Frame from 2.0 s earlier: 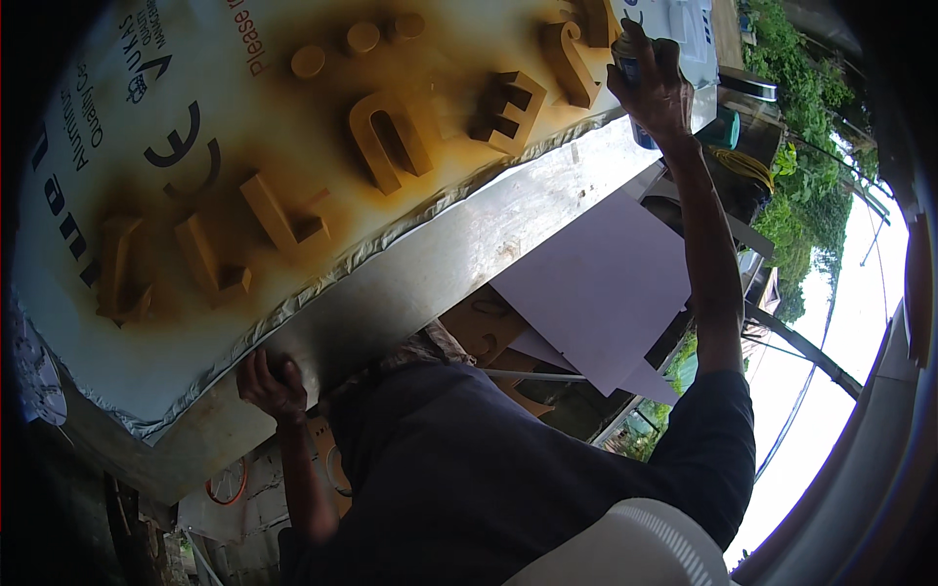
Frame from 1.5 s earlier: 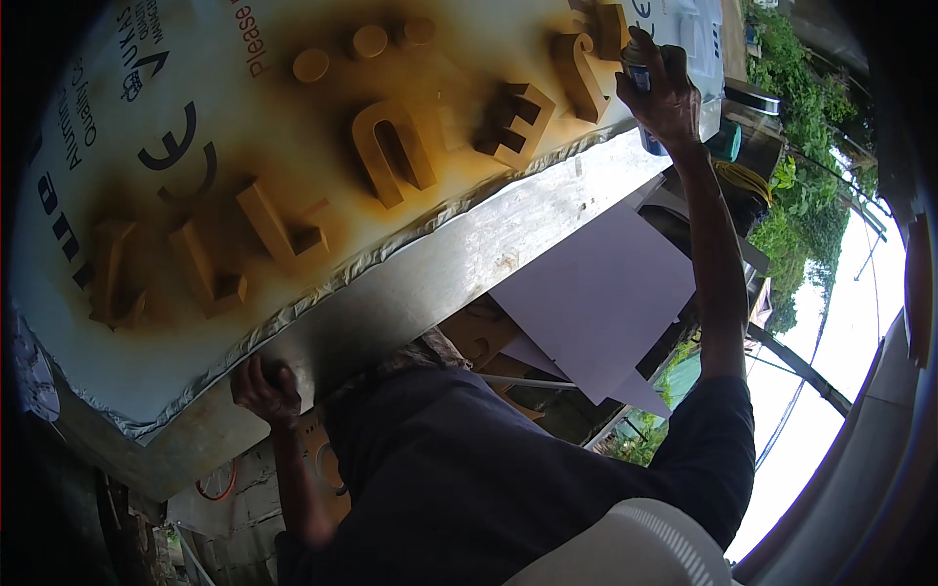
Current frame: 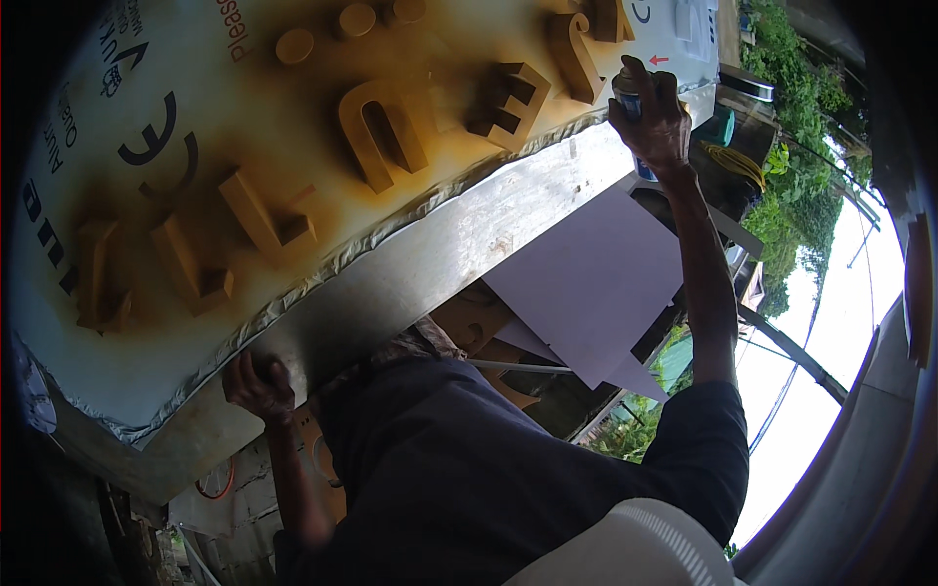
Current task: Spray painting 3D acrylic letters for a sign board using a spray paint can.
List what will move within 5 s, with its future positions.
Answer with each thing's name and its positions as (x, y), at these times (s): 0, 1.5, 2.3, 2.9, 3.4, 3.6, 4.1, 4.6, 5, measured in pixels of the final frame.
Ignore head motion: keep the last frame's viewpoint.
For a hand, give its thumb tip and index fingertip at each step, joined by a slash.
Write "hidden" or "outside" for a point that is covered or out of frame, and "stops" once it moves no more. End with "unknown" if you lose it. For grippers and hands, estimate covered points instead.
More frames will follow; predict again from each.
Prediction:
blue spray paint can: (638, 120) (636, 275) (635, 293) (658, 269) (681, 281) (644, 305) (666, 227) (649, 127) (639, 106)
left hand: (272, 361)/(242, 354) (264, 344)/(233, 332) (261, 350)/(231, 339) (265, 349)/(236, 338) (268, 352)/(240, 340) (268, 353)/(240, 341) (269, 353)/(242, 342) (268, 360)/(241, 349) (272, 361)/(243, 352)
right hand: (617, 101)/(624, 57) (729, 242)/(707, 189) (719, 286)/(695, 230) (726, 283)/(727, 223) (732, 277)/(724, 217) (717, 301)/(696, 221) (669, 195)/(734, 158) (621, 98)/(643, 55) (616, 80)/(622, 39)

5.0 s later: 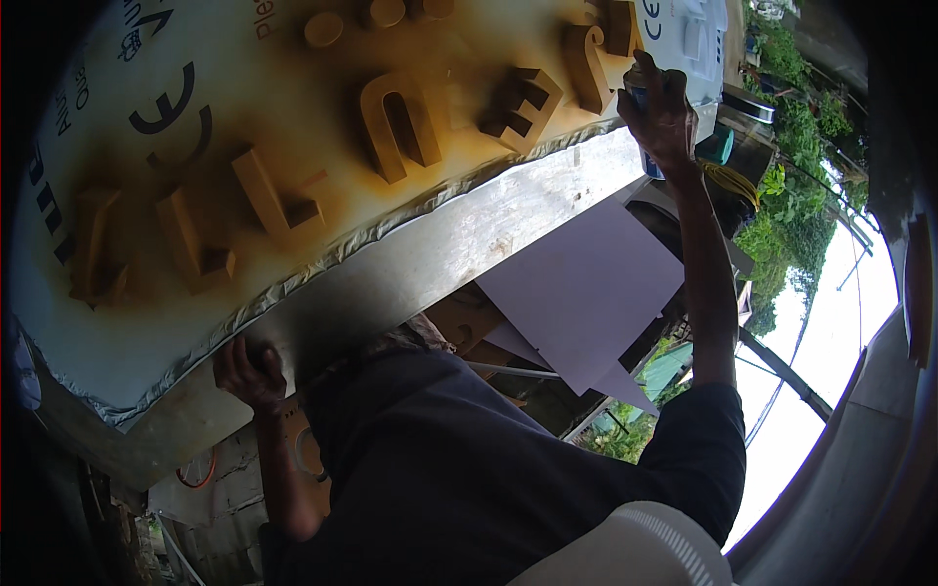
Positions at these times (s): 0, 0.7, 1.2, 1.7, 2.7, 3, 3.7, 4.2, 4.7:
blue spray paint can: (646, 120) (644, 119) (655, 98) (670, 107) (653, 222) (664, 223) (641, 170) (639, 174) (649, 160)
left hand: (265, 348)/(236, 337) (268, 349)/(238, 341) (267, 352)/(239, 342) (267, 348)/(238, 339) (385, 338)/(372, 326) (382, 335)/(366, 328) (381, 301)/(376, 294) (381, 278)/(379, 274) (378, 281)/(382, 272)
right hand: (626, 94)/(637, 55) (620, 96)/(630, 55) (632, 68)/(645, 30) (656, 79)/(684, 48) (704, 210)/(705, 181) (689, 213)/(705, 187) (627, 173)/(669, 146) (621, 185)/(652, 153) (647, 165)/(664, 126)

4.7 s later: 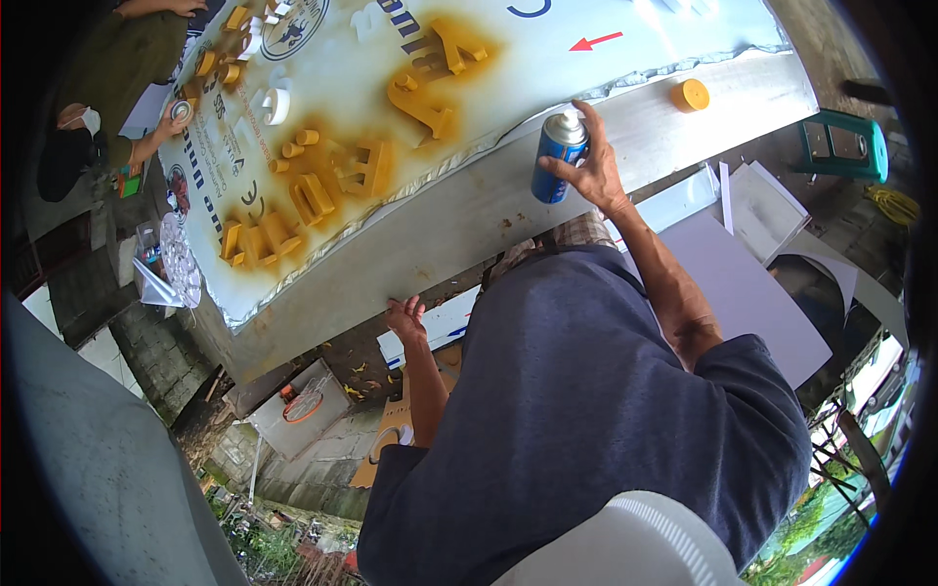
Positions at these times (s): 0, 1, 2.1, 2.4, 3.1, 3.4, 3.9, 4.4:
blue spray paint can: (558, 155) (656, 85) (474, 176) (466, 172) (476, 171) (490, 157) stops
left hand: (387, 300)/(397, 296) (404, 319)/(415, 317) (341, 323)/(348, 330) (332, 313)/(339, 321) (332, 301)/(338, 310) (332, 294)/(337, 303) stops
right hand: (542, 163)/(575, 103) (689, 70)/(686, 48) (466, 147)/(511, 122) (458, 144)/(503, 120) (469, 141)/(512, 119) (484, 130)/(529, 109) (486, 121)/(530, 99) (482, 125)/(523, 103)

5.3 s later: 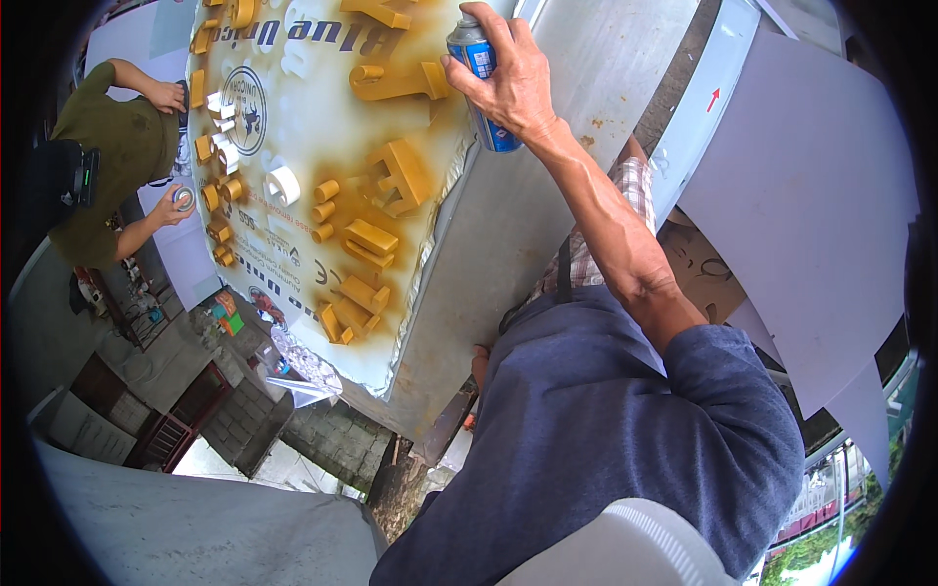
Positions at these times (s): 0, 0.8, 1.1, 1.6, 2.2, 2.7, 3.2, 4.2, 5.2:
blue spray paint can: (484, 84) (607, 63) (690, 45) (618, 6) outside hidden outside outside outside
left hand: (441, 320)/(448, 328) (492, 314)/(502, 319) (532, 300)/(544, 303) (568, 295)/(581, 297) (572, 280)/(577, 273) (597, 270)/(601, 265) (576, 271)/(581, 265) (585, 268)/(587, 264) (590, 267)/(595, 266)
right hand: (451, 66)/(467, 11) (582, 51)/outside (664, 42)/outside (602, 32)/outside (596, 9)/outside unknown

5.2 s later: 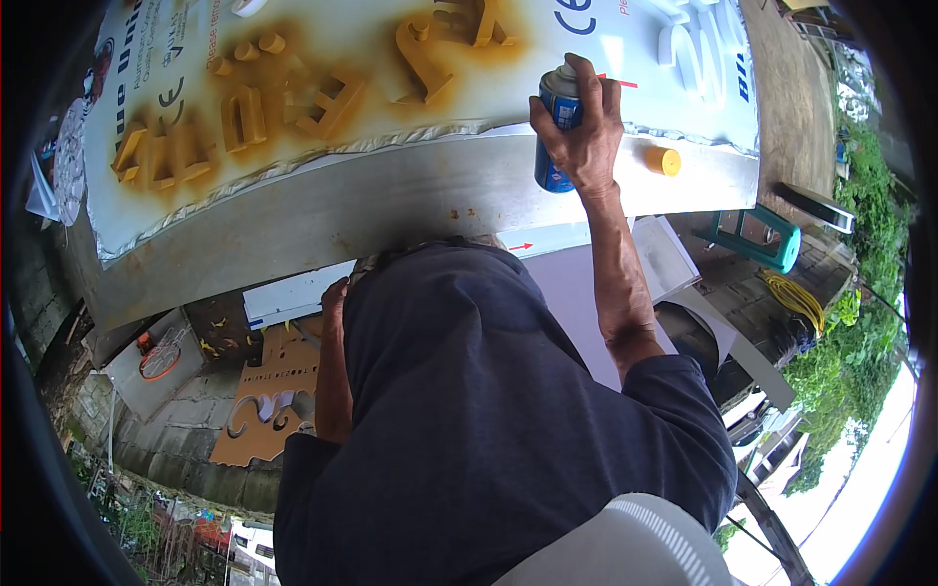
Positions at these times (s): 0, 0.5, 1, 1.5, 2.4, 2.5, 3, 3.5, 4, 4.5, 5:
blue spray paint can: (558, 129) (560, 116) (552, 104) (551, 130) (541, 117) (565, 122) (580, 172) (635, 172) stops
left hand: (347, 280)/(349, 281) (347, 277)/(350, 274) (354, 282)/(355, 275) (359, 282)/(359, 278) (360, 286)/(358, 286) (361, 298)/(361, 295) (404, 266)/(399, 250) (386, 282)/(406, 293) (323, 208)/(326, 201) (228, 25)/(205, 23) (265, 9)/(247, 0)
right hand: (535, 106)/(568, 57) (539, 91)/(575, 45) (525, 80)/(555, 30) (527, 111)/(552, 60) (514, 102)/(544, 45) (545, 111)/(595, 58) (557, 181)/(614, 140) (611, 175)/(665, 171) (576, 211)/(598, 200) (548, 251)/(557, 238) (538, 281)/(547, 272)

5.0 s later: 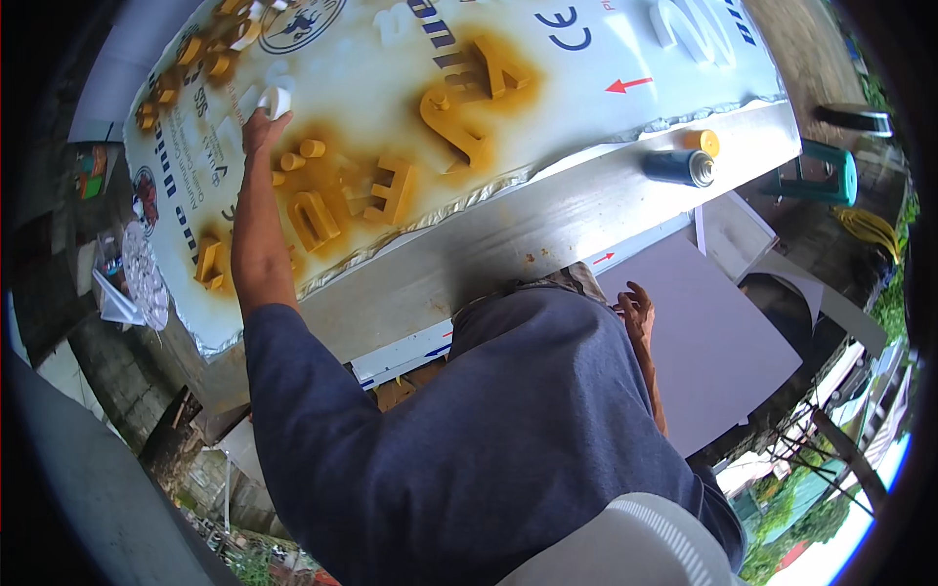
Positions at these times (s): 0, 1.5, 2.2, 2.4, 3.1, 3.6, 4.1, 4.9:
white acrylic letter C: (276, 103) (588, 92) (591, 85) (601, 89) stops
left hand: (290, 114)/(269, 109) (566, 101)/(573, 90) (601, 108)/(575, 55) (609, 109)/(584, 58) (543, 258)/(536, 261) (536, 263)/(532, 268) (548, 273)/(553, 279) (566, 290)/(568, 292)
right hand: (623, 295)/(629, 283) (684, 227)/(684, 216) (661, 198)/(671, 161) (661, 196)/(670, 164) (666, 187)/(666, 175) (693, 194)/(692, 178) (733, 140)/(727, 131) (715, 131)/(716, 130)

